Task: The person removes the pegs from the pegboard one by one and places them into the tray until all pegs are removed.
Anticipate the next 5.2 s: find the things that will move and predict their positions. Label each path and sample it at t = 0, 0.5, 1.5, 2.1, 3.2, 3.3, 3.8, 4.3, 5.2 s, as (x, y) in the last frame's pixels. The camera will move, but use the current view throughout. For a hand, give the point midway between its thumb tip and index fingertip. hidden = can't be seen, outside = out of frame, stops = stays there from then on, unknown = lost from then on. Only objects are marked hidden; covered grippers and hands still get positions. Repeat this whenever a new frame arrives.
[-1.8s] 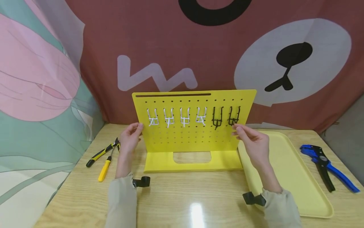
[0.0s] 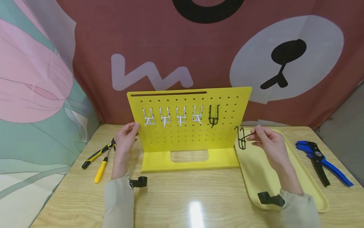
black wire peg hook: (242, 139) (247, 142) (248, 145) stops
right hand: (255, 130) (256, 133) (254, 134) (254, 133) (223, 129) (221, 128) (212, 126) (212, 126) (223, 124)

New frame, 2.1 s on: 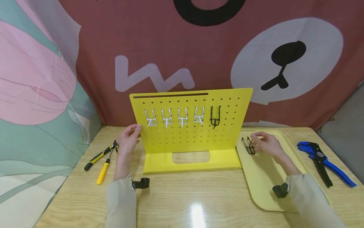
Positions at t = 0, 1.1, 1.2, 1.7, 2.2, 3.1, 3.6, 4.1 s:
black wire peg hook: (215, 118) (215, 118) (215, 118) (215, 118) (215, 117) (221, 120) (229, 129) (250, 129)
right hand: (255, 134) (225, 130) (223, 129) (213, 127) (213, 127) (225, 125) (237, 130) (260, 126)

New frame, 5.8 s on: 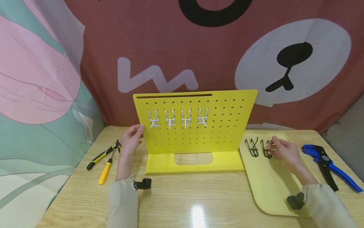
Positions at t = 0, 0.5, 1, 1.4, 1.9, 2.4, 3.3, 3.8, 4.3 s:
white wire peg hook: (202, 118) (202, 118) (202, 118) (202, 118) (202, 118) (202, 117) (207, 130) (225, 143) (256, 154)
right hand: (273, 141) (274, 134) (241, 133) (217, 132) (205, 122) (204, 122) (214, 131) (234, 139) (266, 147)

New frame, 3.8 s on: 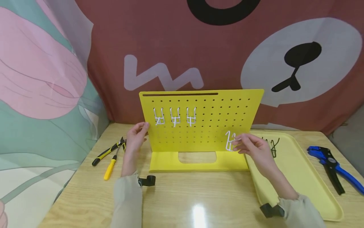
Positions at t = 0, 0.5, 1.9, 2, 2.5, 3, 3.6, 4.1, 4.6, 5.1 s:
white wire peg hook: (230, 142) (261, 154) (282, 150) stops
right hand: (240, 138) (271, 147) (289, 143) (288, 143) (286, 138) (237, 144) (196, 137) (190, 126) stops

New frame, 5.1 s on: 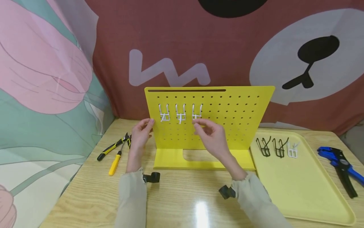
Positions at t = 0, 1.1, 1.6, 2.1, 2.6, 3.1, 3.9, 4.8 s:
white wire peg hook: (197, 114) (205, 138) (220, 151) (247, 159) (267, 165) (269, 170) stops
right hand: (195, 124) (214, 136) (230, 146) (257, 154) (274, 157) (276, 163) (272, 156) (209, 134)

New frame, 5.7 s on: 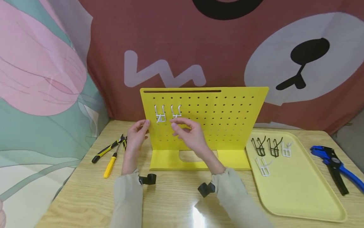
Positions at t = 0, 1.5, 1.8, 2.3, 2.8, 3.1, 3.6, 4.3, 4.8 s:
white wire peg hook: (176, 114) (182, 128) (201, 126) (227, 131) (259, 139) (280, 147) (282, 168) (278, 169) (278, 169)
right hand: (173, 123) (189, 131) (210, 127) (238, 128) (271, 134) (290, 140) (290, 159) (287, 160) (270, 149)

